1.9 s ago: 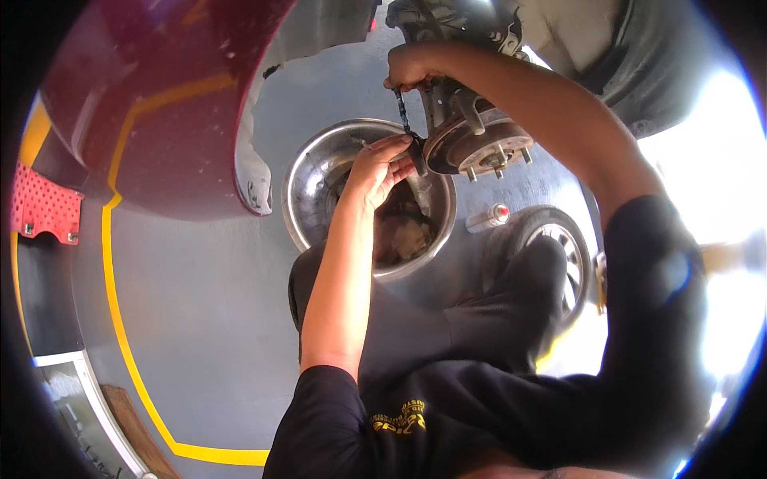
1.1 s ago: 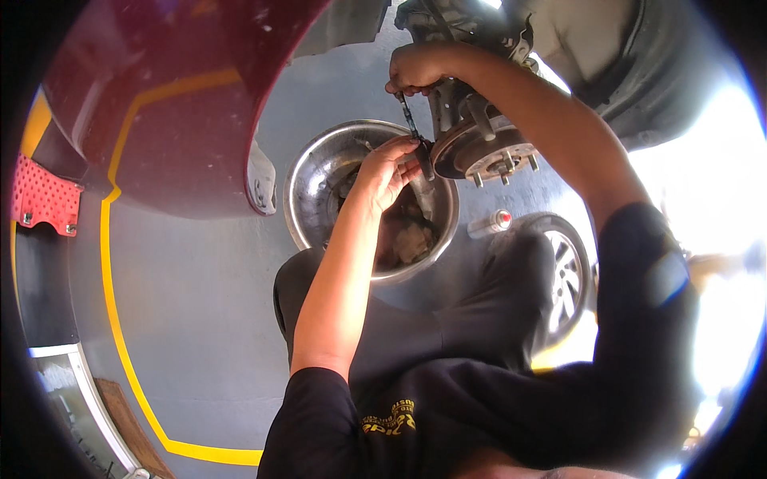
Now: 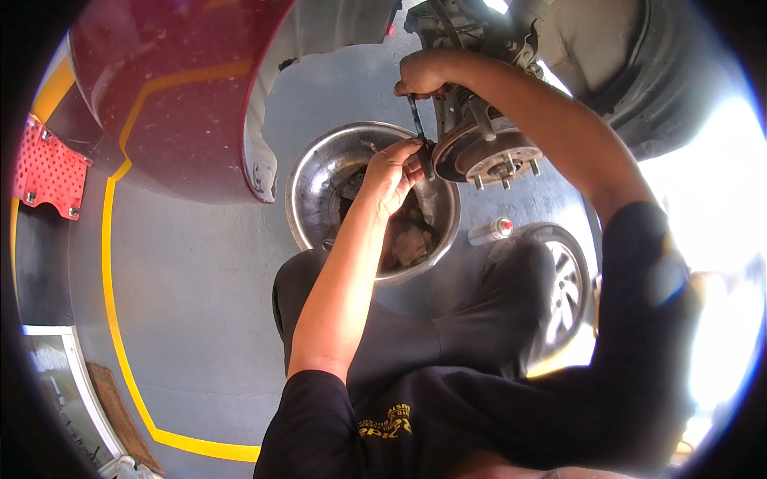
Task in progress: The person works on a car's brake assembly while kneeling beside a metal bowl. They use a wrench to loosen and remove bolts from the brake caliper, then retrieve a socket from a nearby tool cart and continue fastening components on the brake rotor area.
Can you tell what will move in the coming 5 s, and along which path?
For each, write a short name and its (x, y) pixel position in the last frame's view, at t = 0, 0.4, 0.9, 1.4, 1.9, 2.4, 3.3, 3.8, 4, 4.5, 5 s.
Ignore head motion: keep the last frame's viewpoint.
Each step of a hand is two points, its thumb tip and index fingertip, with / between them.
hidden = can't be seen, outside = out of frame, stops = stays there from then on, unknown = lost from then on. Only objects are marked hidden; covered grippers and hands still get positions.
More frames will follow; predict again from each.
metal caliper slide pin: (416, 115) (417, 117) (417, 119) stops
right hand: (392, 97)/(427, 96) (394, 95)/(429, 98) (405, 102)/(435, 103) (403, 103)/(424, 99) (397, 108)/(430, 106) (400, 102)/(425, 110) (400, 120)/(427, 115) (407, 117)/(431, 117) (407, 119)/(433, 115) (402, 125)/(432, 125) (402, 114)/(428, 114)

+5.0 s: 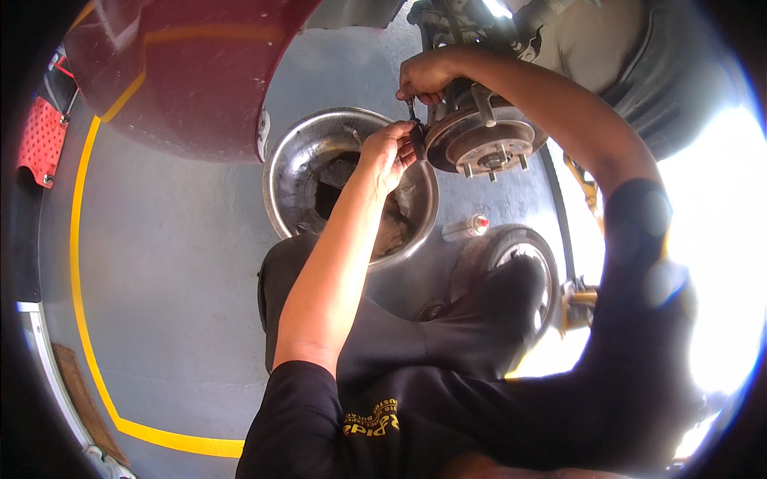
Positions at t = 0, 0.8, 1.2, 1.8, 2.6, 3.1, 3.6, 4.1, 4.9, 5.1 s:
metal caliper slide pin: (411, 109) (411, 107) (413, 105) (410, 99) (411, 104) (415, 105) (416, 105) (417, 108) (413, 47) (389, 76)
small black rubber dust boot: (416, 126) (415, 117) (415, 113) (411, 108) (412, 112) (417, 113) (419, 114) (422, 120) (411, 97) (377, 101)
left hand: (406, 122)/(415, 126) (411, 109)/(420, 117) (409, 105)/(423, 111) (400, 98)/(411, 104) (404, 106)/(421, 110) (408, 104)/(424, 108) (412, 111)/(425, 110) (415, 115)/(429, 118) (409, 99)/(414, 102) (380, 107)/(380, 105)
right hand: (396, 96)/(422, 100) (402, 99)/(419, 104) (400, 100)/(419, 108) (394, 90)/(417, 96) (404, 99)/(418, 105) (407, 100)/(417, 99) (403, 98)/(419, 99) (399, 98)/(424, 99) (407, 25)/(409, 20) (380, 55)/(389, 46)

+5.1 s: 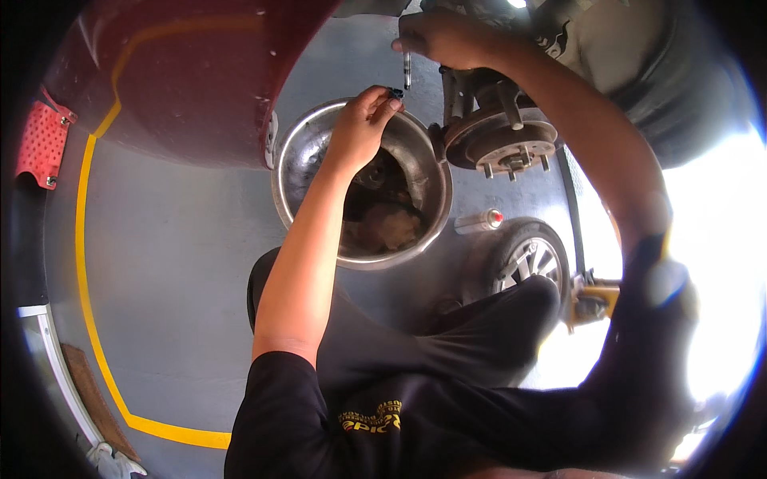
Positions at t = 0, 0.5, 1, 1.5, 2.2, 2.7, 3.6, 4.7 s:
metal caliper slide pin: (407, 68) (407, 75) (398, 63) (399, 73) (437, 96) (446, 105) stops
small black rubber dust boot: (395, 95) (390, 94) (392, 93) (385, 91) (380, 95) (383, 101) (393, 106) (400, 114)
left hand: (399, 102)/(398, 99) (389, 101)/(389, 98) (394, 102)/(390, 98) (393, 101)/(388, 96) (383, 102)/(375, 100) (387, 107)/(378, 102) (397, 112)/(386, 111) (407, 123)/(395, 115)
right hand: (398, 45)/(407, 36) (396, 49)/(414, 45) (395, 39)/(402, 28) (391, 44)/(411, 41) (417, 72)/(451, 74) (424, 95)/(451, 96) (417, 96)/(446, 89) (420, 95)/(449, 89)

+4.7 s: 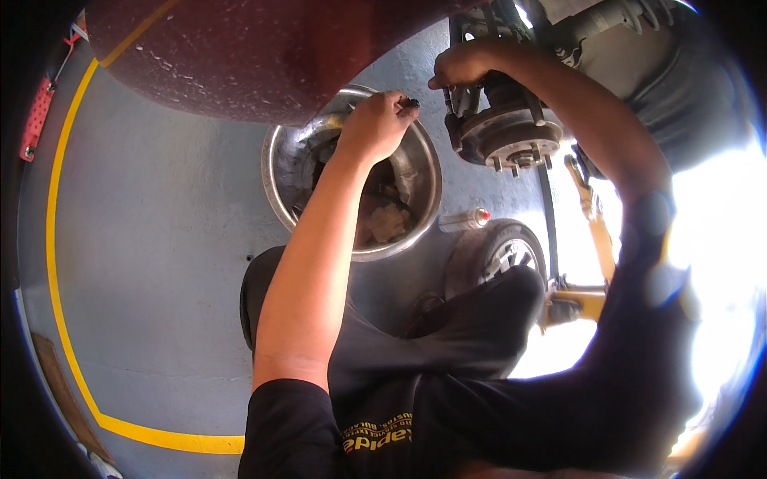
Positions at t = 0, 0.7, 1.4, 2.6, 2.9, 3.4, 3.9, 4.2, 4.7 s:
metal caliper slide pin: (447, 99) (443, 95) (447, 58) (442, 90) (441, 91) (438, 97) (439, 95) (439, 97) (437, 88)
small black rubber dust boot: (410, 103) (405, 114) (418, 109) (403, 113) (407, 103) (394, 99) (386, 104) stops
left hand: (418, 112)/(403, 104) (409, 119)/(395, 112) (421, 118)/(411, 113) (409, 115)/(411, 117) (414, 107)/(410, 108) (401, 103)/(404, 103) (396, 110)/(386, 103) (394, 113)/(389, 108) (386, 114)/(390, 110)
right hand: (427, 88)/(454, 87) (421, 76)/(455, 86) (426, 52)/(444, 52) (423, 74)/(452, 74) (423, 80)/(453, 76) (425, 95)/(449, 85) (425, 91)/(445, 90) (426, 93)/(449, 85) (417, 79)/(450, 82)

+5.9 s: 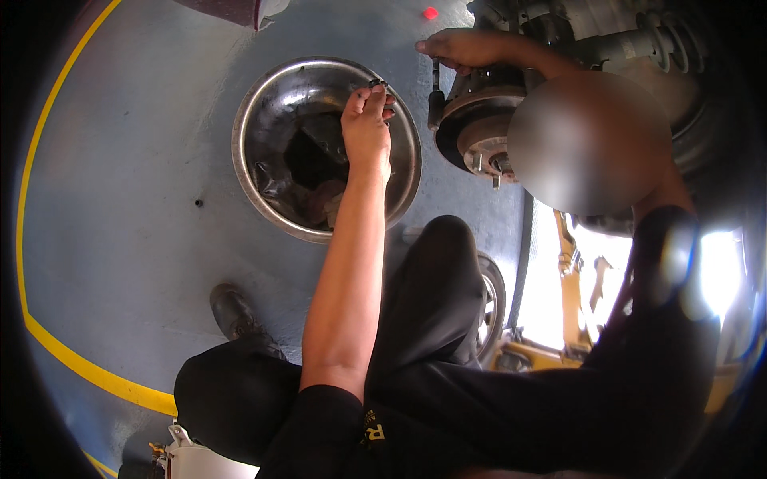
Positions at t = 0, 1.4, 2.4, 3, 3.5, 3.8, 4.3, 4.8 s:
metal caliper slide pin: (436, 73) (442, 48) (438, 72) (439, 81) stops
small black rubber dust boot: (378, 84) (395, 85) (390, 84) (389, 84) (386, 85) (388, 84) (395, 83) (395, 83)
left hand: (380, 89)/(381, 90) (398, 89)/(401, 91) (394, 88)/(392, 89) (392, 90)/(396, 92) (390, 89)/(388, 88) (392, 88)/(391, 88) (400, 87)/(400, 87) (397, 87)/(401, 86)
right hand: (416, 48)/(448, 61) (422, 32)/(440, 42) (423, 50)/(445, 60) (422, 66)/(449, 72) stops

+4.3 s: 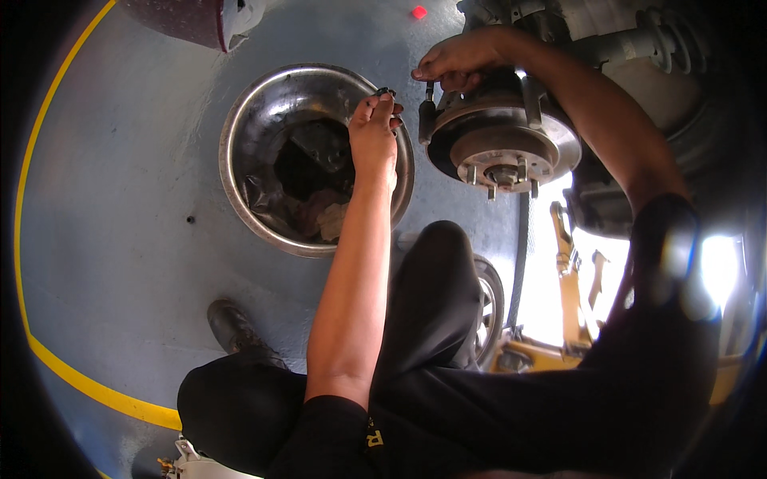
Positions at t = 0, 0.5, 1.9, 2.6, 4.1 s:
metal caliper slide pin: (429, 91) (430, 88) (418, 65) hidden hidden
small black rubber dust boot: (385, 92) (385, 93) (382, 83) (190, 185) hidden
left hand: (389, 96)/(390, 96) (387, 98)/(391, 96) (377, 88)/(388, 90) (177, 199)/(196, 187) unknown
right hand: (414, 76)/(446, 80) (413, 72)/(444, 79) (405, 40)/(416, 49) (242, 176)/(262, 149) unknown

